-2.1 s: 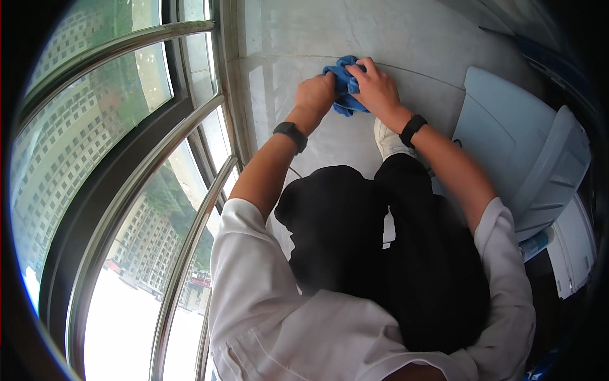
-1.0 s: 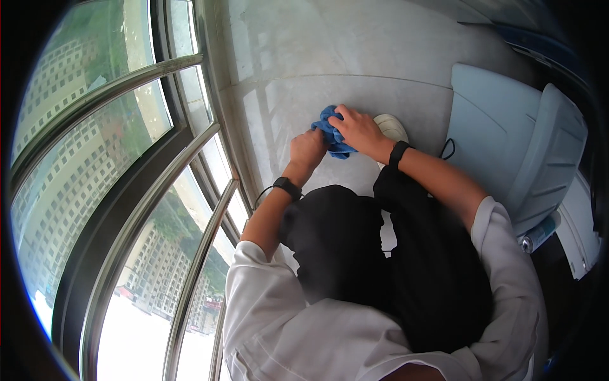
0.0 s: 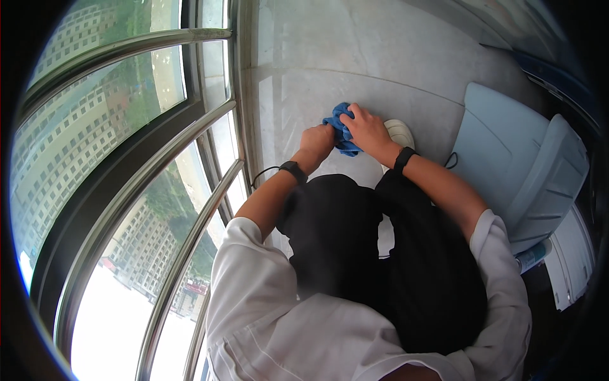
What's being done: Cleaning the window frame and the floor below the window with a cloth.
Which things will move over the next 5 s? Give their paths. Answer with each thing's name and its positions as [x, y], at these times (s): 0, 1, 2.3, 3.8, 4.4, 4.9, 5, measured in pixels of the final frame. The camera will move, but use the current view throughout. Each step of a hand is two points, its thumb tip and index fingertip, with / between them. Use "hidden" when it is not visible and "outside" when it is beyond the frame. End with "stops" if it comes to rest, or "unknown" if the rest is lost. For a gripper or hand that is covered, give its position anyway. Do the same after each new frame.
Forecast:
blue cleaning cloth: [344, 130] [342, 132] [347, 118] [352, 75] [415, 66] [397, 41] [374, 43]
left hand: [332, 135]/[328, 134] [331, 137]/[329, 137] [333, 119]/[330, 117] [340, 75]/[334, 72] [401, 61]/[404, 54] [386, 39]/[379, 34] [365, 44]/[358, 40]
right hand: [350, 129]/[347, 117] [352, 133]/[338, 115] [355, 120]/[345, 100] [364, 76]/[363, 57] [424, 70]/[432, 56] [409, 40]/[414, 28] [386, 45]/[390, 28]

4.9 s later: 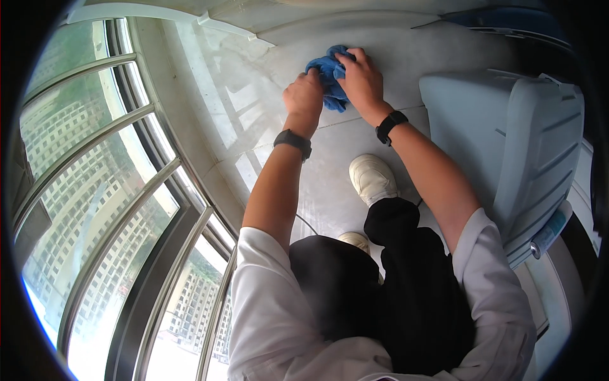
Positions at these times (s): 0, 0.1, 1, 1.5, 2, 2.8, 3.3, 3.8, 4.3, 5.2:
blue cleaning cloth: [329, 78] [310, 92] [294, 113] [323, 172] [334, 120] [333, 164] [330, 189] [325, 163] [316, 208] [309, 197]
left hand: [319, 82]/[313, 78] [303, 97]/[296, 95] [282, 121]/[280, 118] [310, 180]/[311, 179] [316, 124]/[314, 119] [321, 167]/[319, 164] [321, 196]/[320, 195] [317, 169]/[313, 168] [312, 214]/[311, 215] [305, 206]/[306, 206]
right hand: [339, 72]/[338, 56] [321, 89]/[316, 70] [303, 110]/[294, 93] [327, 168]/[324, 163] [343, 119]/[337, 103] [338, 158]/[336, 152] [333, 184]/[329, 182] [331, 157]/[326, 151] [315, 204]/[313, 203] [308, 192]/[305, 191]

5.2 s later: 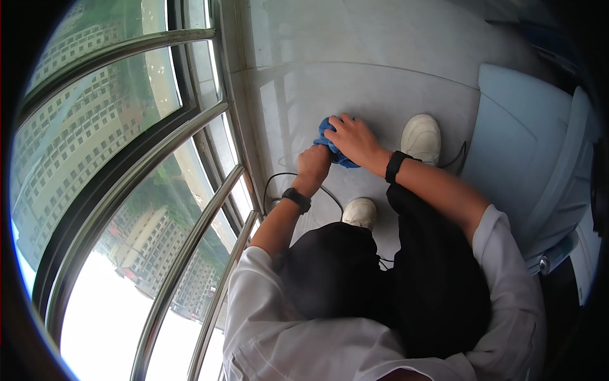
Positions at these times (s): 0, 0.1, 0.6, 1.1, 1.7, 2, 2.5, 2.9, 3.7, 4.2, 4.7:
blue cleaning cloth: [333, 143] [322, 124] [325, 100] [355, 172] [311, 155] [322, 173] [320, 128] [432, 68] [540, 250] [563, 219] [577, 211]
left hand: [323, 153]/[323, 155] [314, 138]/[313, 140] [325, 110]/[313, 111] [341, 177]/[339, 174] [311, 168]/[311, 164] [314, 181]/[314, 179] [307, 133]/[303, 127] [439, 100]/[410, 50] [529, 257]/[551, 231] [555, 233]/[567, 200] [573, 222]/[576, 191]
right hand: [337, 135]/[334, 133] [325, 116]/[323, 114] [333, 91]/[331, 88] [356, 161]/[354, 158] [323, 152]/[321, 149] [324, 166]/[322, 163] [323, 123]/[320, 107] [457, 83]/[469, 63] [539, 251]/[542, 242] [568, 223]/[573, 215] [583, 207]/[581, 200]

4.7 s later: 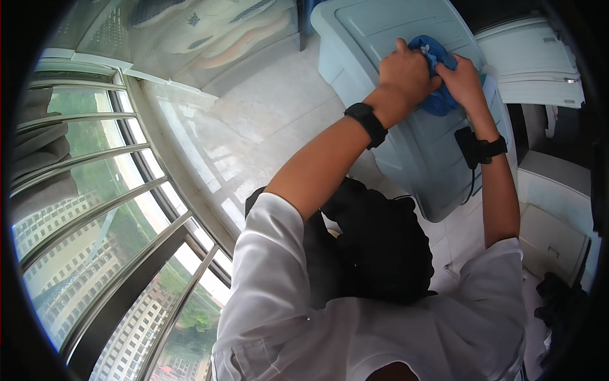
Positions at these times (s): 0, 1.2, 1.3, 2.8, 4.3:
blue cleaning cloth: [435, 72] [398, 118] [406, 126] hidden hidden
left hand: [435, 83]/[411, 67] [398, 123]/[375, 116] [407, 141]/[384, 132] unknown
right hand: [434, 63]/[437, 62] [395, 102]/[393, 81] [406, 120]/[405, 99] unknown

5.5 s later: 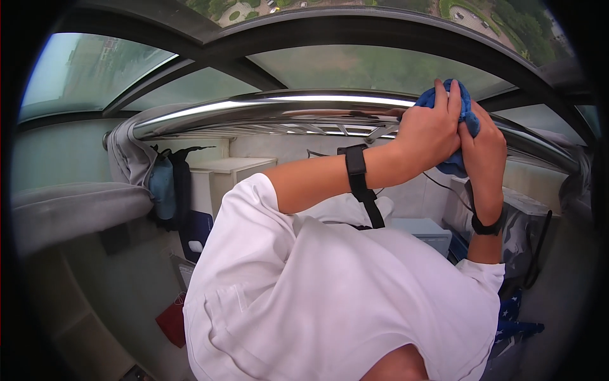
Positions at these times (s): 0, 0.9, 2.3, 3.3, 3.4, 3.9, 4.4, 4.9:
blue cleaning cloth: [455, 119] [334, 104] [185, 120] [359, 138] [359, 138] [301, 138] [202, 137] [253, 137]
left hand: [455, 127]/[448, 82] [333, 114]/[316, 70] [196, 125]/[174, 106] [362, 136]/[361, 119] [363, 135]/[360, 121] [304, 128]/[301, 116] [202, 127]/[199, 123] [247, 123]/[244, 121]
right hand: [459, 119]/[462, 99] [335, 98]/[338, 75] [190, 125]/[183, 103] [363, 135]/[372, 123] [363, 133]/[371, 123] [302, 124]/[315, 124] [199, 129]/[196, 124] [251, 121]/[255, 115]

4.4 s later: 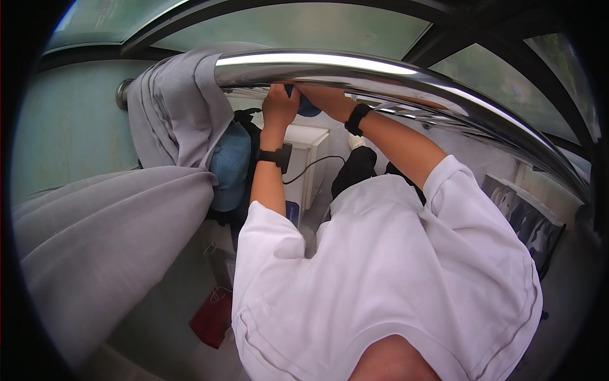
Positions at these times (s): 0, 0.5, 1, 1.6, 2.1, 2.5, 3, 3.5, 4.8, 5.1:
blue cleaning cloth: [301, 100] [388, 117] [394, 121] [510, 160] [507, 154] [496, 156] [514, 152] [548, 166] [559, 182] [564, 189]
left hand: [301, 85]/[291, 79] [389, 99]/[379, 94] [402, 112]/[391, 93] [499, 160]/[507, 134] [499, 155]/[504, 134] [493, 162]/[491, 142] [520, 158]/[518, 139] [548, 174]/[548, 153] [563, 187]/[561, 176] [567, 192]/[569, 182]
right hand: [303, 88]/[295, 81] [387, 96]/[388, 89] [400, 108]/[404, 96] [510, 168]/[527, 158] [509, 163]/[523, 157] [499, 165]/[508, 155] [515, 147]/[519, 138] [552, 163]/[553, 158] [562, 176]/[562, 174] [568, 180]/[568, 180]

